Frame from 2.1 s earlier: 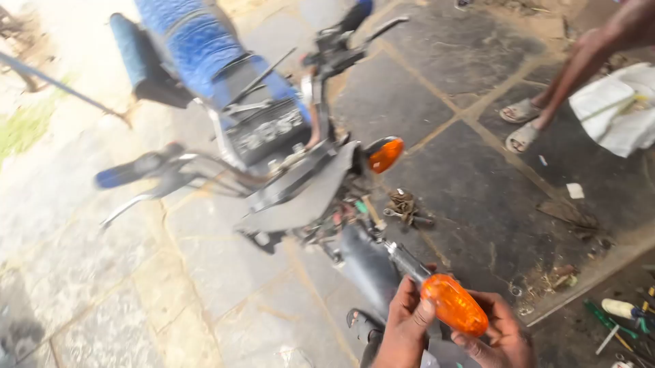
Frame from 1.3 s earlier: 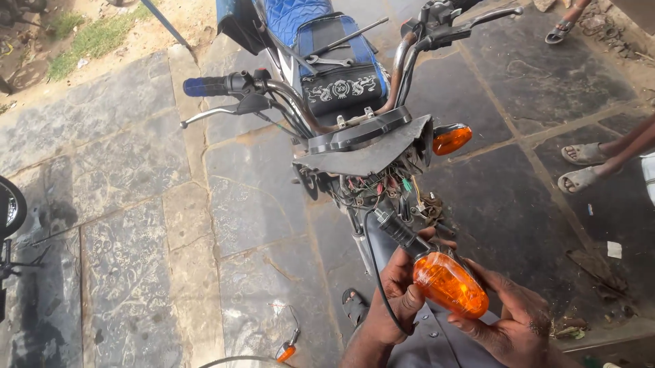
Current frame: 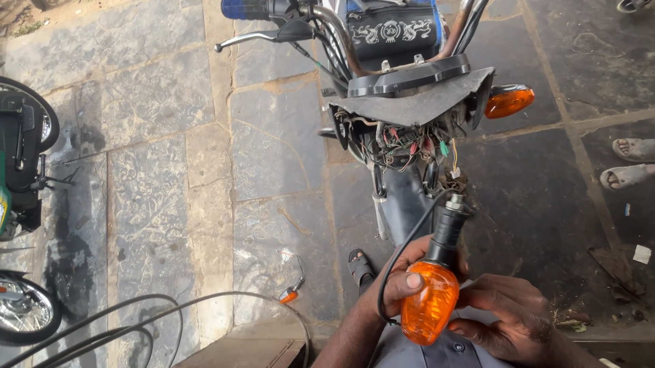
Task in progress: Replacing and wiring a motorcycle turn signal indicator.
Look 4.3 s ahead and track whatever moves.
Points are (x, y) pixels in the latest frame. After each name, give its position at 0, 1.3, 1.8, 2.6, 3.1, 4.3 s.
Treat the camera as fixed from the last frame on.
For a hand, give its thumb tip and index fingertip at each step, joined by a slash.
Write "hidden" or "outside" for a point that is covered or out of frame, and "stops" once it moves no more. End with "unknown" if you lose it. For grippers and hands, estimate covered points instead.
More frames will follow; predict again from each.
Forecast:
orange turn signal indicator with black stem and wire: (432, 289) (448, 288) (438, 289) (439, 295) (427, 277) (414, 286)
small silver nut: (455, 202) (459, 199) (387, 207) (381, 214) (422, 208) (450, 253)
left hand: (417, 274)/(457, 258) (436, 261)/(464, 262) (394, 277)/(439, 250) (396, 290)/(438, 251) (446, 295)/(439, 259) (419, 310)/(409, 274)
right hand: (452, 326)/(456, 297) (462, 314)/(457, 288) (490, 307)/(482, 295) (496, 308)/(486, 291) (496, 289)/(482, 271) (462, 259)/(447, 248)

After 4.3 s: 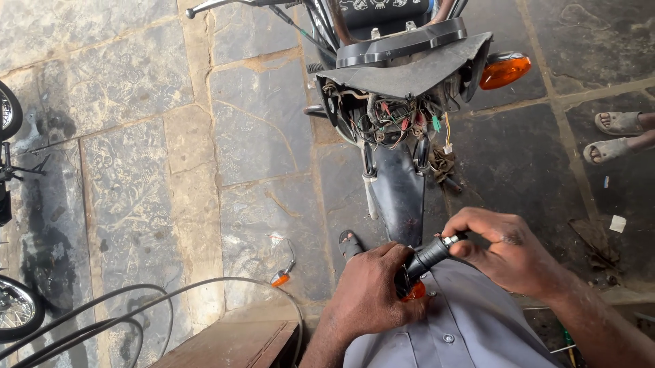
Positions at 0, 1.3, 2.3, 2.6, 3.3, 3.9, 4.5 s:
orange turn signal indicator with black stem and wire: (416, 276) (396, 271) (402, 259) (398, 252) (376, 211) (372, 218) (354, 244)
small silver nut: (450, 240) (426, 239) hidden hidden hidden (414, 194) hidden
left hand: (422, 301)/(410, 263) (403, 302)/(388, 266) (398, 285)/(385, 261) (398, 283)/(381, 256) (377, 237)/(366, 204) (378, 244)/(370, 210) (362, 273)/(366, 229)
right hand: (463, 246)/(448, 236) (441, 248)/(425, 223) (431, 228)/(429, 228) (433, 215)/(431, 221) (412, 180)/(412, 191) (406, 195)/(403, 188) (415, 239)/(404, 227)

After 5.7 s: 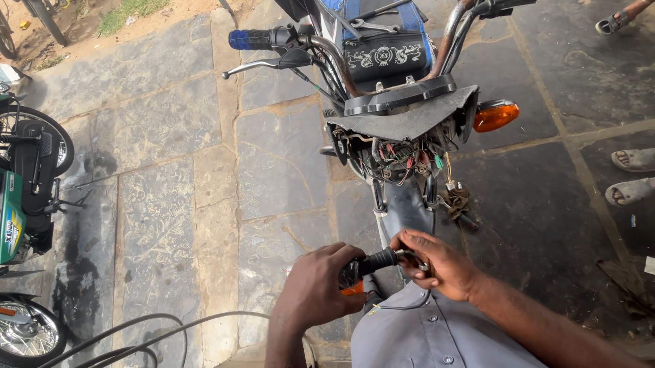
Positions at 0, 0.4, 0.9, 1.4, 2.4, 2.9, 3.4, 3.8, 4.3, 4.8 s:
orange turn signal indicator with black stem and wire: (356, 274) (364, 268) (315, 255) (322, 290) (318, 222) (316, 188) (325, 196) (332, 202) (329, 198) (327, 194)
small silver nut: (424, 267) (417, 274) (415, 266) (401, 257) (374, 241) (351, 210) (360, 188) hidden hidden hidden
left hand: (359, 300)/(359, 263) (347, 289)/(351, 271) (318, 275)/(318, 249) (319, 309)/(326, 275) (355, 240)/(356, 241) (339, 212)/(338, 212) (343, 199)/(345, 201) (311, 190)/(313, 187) (325, 191)/(325, 183) (308, 180)/(308, 176)
right hand: (406, 241)/(395, 249) (398, 248)/(391, 250) (400, 249)/(391, 256) (446, 261)/(446, 275) (372, 247)/(366, 248) (353, 217)/(348, 206) (361, 194)/(358, 186) (361, 199)/(356, 199) (337, 189)/(334, 190) (350, 182)/(345, 183)

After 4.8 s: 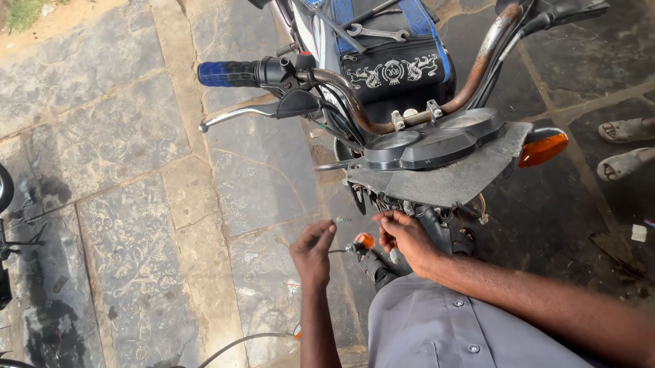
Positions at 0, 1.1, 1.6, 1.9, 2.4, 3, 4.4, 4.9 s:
orange turn signal indicator with black stem and wire: (362, 243) (356, 224) (356, 225) (357, 226) hidden hidden (317, 212) (317, 203)
left hand: (336, 228)/(335, 223) (351, 198)/(351, 194) (348, 197)/(352, 199) (356, 195)/(356, 195) (347, 197)/(344, 195) (326, 200)/(331, 196) (299, 214)/(291, 205) (310, 198)/(304, 185)
right hand: (384, 220)/(375, 219) (374, 195)/(373, 195) (367, 195)/(368, 193) (364, 196)/(364, 197) (365, 192)/(371, 187) (400, 211)/(400, 224) (499, 236)/(500, 240) (503, 251)/(506, 251)

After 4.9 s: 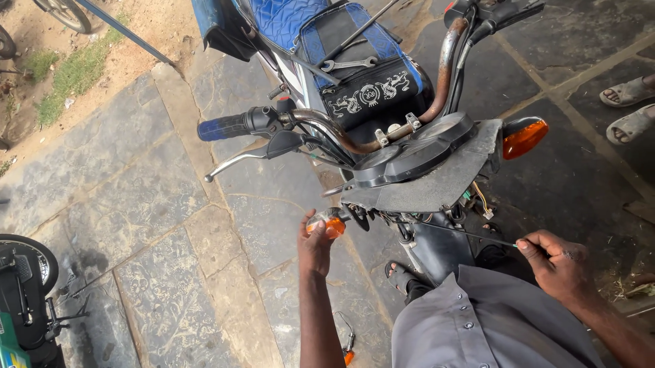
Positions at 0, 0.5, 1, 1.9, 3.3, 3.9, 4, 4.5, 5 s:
orange turn signal indicator with black stem and wire: (326, 225) (327, 230) (337, 234) stops
left hand: (321, 222)/(314, 211) (318, 233)/(319, 225) (509, 251)/(493, 248) (524, 238)/(517, 235) (518, 238)/(516, 234) (509, 239)/(501, 231) (517, 239)/(507, 226) (520, 244)/(511, 229) (513, 236)/(509, 235)
right hand: (519, 242)/(523, 243) (510, 249)/(514, 249) (515, 251)/(515, 254) (574, 241)/(544, 224) (527, 240)/(519, 230) (526, 235)/(531, 232) (525, 234)/(530, 231) (524, 231)/(529, 229) (539, 220)/(532, 226)

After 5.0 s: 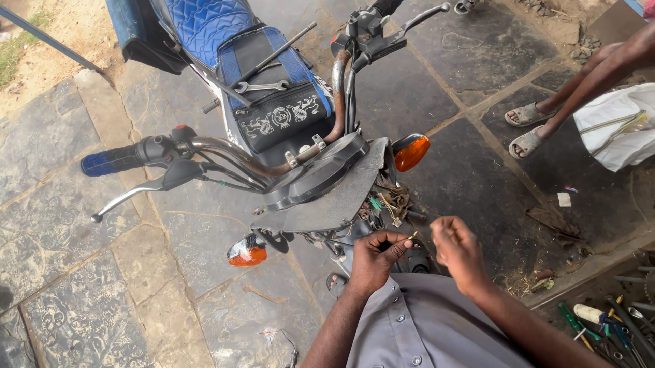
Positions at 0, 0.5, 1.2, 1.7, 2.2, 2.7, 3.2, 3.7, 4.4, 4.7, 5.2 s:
small silver nut: hidden (429, 244) (426, 251) (422, 249) (421, 249) (416, 253) (409, 253) (400, 252) (382, 255) (376, 257) (327, 254)
left hand: (410, 245)/(408, 244) (415, 250)/(413, 244) (418, 258)/(416, 253) (416, 255)/(413, 254) (415, 256)/(413, 252) (412, 256)/(414, 253) (408, 254)/(409, 246) (414, 256)/(408, 246) (417, 273)/(417, 255) (419, 289)/(419, 273) (396, 312)/(395, 304)
right hand: (439, 227)/(435, 233) (429, 252)/(422, 236) (427, 260)/(412, 224) (429, 255)/(413, 228) (427, 255)/(420, 228) (419, 259)/(419, 246) (416, 254)/(415, 247) (422, 253)/(426, 249) (432, 257)/(433, 253) (414, 235)/(399, 256) (328, 250)/(323, 256)

